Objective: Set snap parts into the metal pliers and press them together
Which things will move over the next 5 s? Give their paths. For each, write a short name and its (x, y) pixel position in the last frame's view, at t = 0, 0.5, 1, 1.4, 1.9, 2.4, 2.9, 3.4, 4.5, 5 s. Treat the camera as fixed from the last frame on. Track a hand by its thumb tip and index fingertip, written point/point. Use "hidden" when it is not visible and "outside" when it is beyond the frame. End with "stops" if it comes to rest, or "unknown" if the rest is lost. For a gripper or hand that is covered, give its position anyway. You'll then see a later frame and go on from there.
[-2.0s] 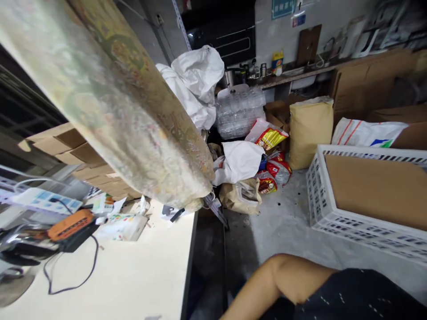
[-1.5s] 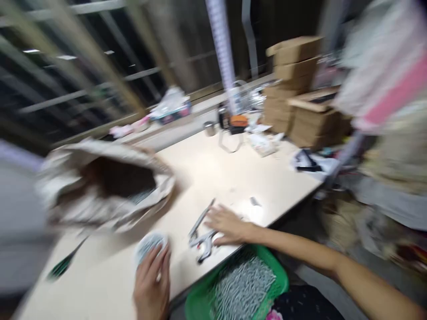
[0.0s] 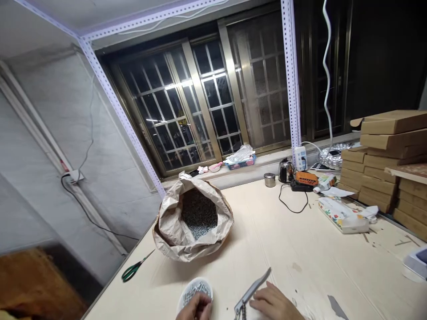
silver metal snap pliers: (246, 305) outside outside (260, 318) (261, 319) outside outside outside outside outside
right hand: outside/(249, 310) outside/(266, 303) outside outside (276, 319)/outside (279, 317)/outside outside outside/(261, 292) outside/(277, 304) outside/(280, 310)

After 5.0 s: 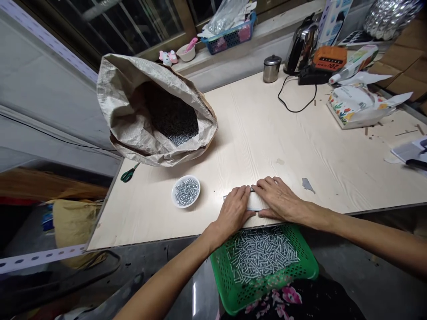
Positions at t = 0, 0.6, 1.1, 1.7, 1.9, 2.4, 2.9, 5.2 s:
silver metal snap pliers: (248, 201) (248, 200) (240, 206) (236, 204) (236, 198) (236, 198) (236, 198) (238, 205)
left hand: (255, 211)/(253, 190) (251, 209)/(248, 196) (240, 226)/(246, 217) (224, 213)/(221, 219) (218, 213)/(217, 212) (214, 203)/(217, 205) (185, 191)/(186, 191) (233, 217)/(228, 228)
right hand: (259, 212)/(253, 192) (256, 199)/(253, 186) (251, 177)/(251, 180) (250, 204)/(251, 204) (248, 196)/(252, 197) (248, 195)/(252, 197) (248, 196)/(251, 197) (252, 208)/(237, 178)

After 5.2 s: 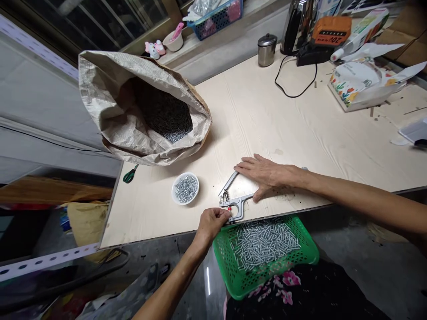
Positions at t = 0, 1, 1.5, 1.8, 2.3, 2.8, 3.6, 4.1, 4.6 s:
silver metal snap pliers: (238, 199) (247, 192) (236, 197) (236, 196) (233, 199) (233, 199) (234, 192) (233, 192) (232, 196)
small metal snap part: hidden hidden hidden hidden hidden hidden hidden (199, 192) (224, 209)
left hand: (233, 212)/(229, 221) (252, 191)/(250, 188) (221, 204)/(218, 213) (233, 215)/(233, 209) (224, 213)/(226, 214) (219, 210)/(220, 208) (185, 181)/(186, 186) (199, 192)/(198, 195) (225, 208)/(224, 210)
right hand: (251, 201)/(235, 172) (249, 188)/(253, 188) (252, 201)/(247, 191) (247, 179)/(240, 177) (242, 187)/(238, 179) (246, 195)/(246, 195) (245, 188)/(247, 190) (245, 188)/(248, 190) (249, 191)/(246, 193)

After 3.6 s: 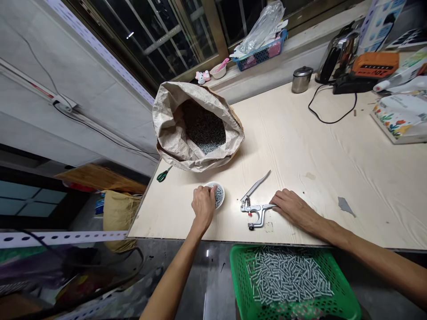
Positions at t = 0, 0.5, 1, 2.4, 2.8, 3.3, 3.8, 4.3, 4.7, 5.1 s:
silver metal snap pliers: (259, 207) (258, 207) (258, 211) (260, 216) (269, 210) (264, 209) (258, 215) (259, 213) (257, 211) (257, 215)
small metal snap part: hidden (226, 201) (248, 223) (251, 227) (251, 227) (251, 227) (250, 227) hidden hidden hidden
left hand: (214, 188)/(213, 192) (226, 200)/(224, 204) (250, 222)/(248, 224) (254, 226)/(248, 230) (273, 216)/(270, 200) (262, 210)/(257, 198) (252, 226)/(246, 234) (269, 261)/(268, 245) (296, 253)/(282, 218) (214, 189)/(214, 188)
right hand: (272, 205)/(273, 208) (272, 205)/(274, 209) (278, 209)/(273, 211) (275, 217)/(273, 208) (278, 218)/(273, 204) (277, 218)/(270, 197) (272, 215)/(274, 215) (272, 211)/(275, 212) (265, 185)/(264, 190) (274, 198)/(266, 195)

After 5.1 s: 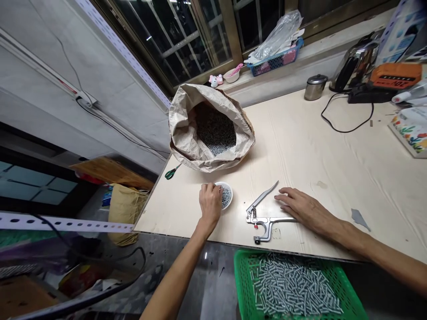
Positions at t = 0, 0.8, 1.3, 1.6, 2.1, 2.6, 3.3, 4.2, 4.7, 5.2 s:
small metal snap part: hidden (238, 207) (256, 205) (257, 206) (244, 220) (255, 227) (257, 231) (256, 228) (256, 226) (258, 229)
left hand: (222, 189)/(223, 189) (241, 207)/(239, 210) (261, 206)/(258, 205) (262, 208)/(259, 205) (245, 218)/(242, 218) (259, 226)/(255, 231) (264, 231)/(256, 234) (260, 227)/(255, 228) (262, 225)/(256, 228) (263, 228)/(256, 231)
right hand: (284, 204)/(276, 200) (281, 219)/(278, 217) (258, 206)/(256, 205) (258, 206)/(259, 207) (229, 187)/(223, 187) (279, 220)/(280, 219) (279, 217)/(284, 222) (285, 220)/(283, 224) (286, 219)/(283, 223) (281, 223)/(281, 216)

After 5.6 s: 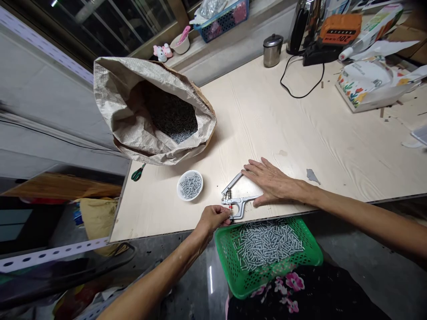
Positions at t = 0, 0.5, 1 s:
silver metal snap pliers: (239, 198) (238, 198) (247, 193)
left hand: (236, 210)/(231, 215) (237, 210)/(231, 216) (250, 202)/(246, 182)
right hand: (254, 206)/(241, 173) (253, 201)/(244, 175) (253, 200)/(247, 183)

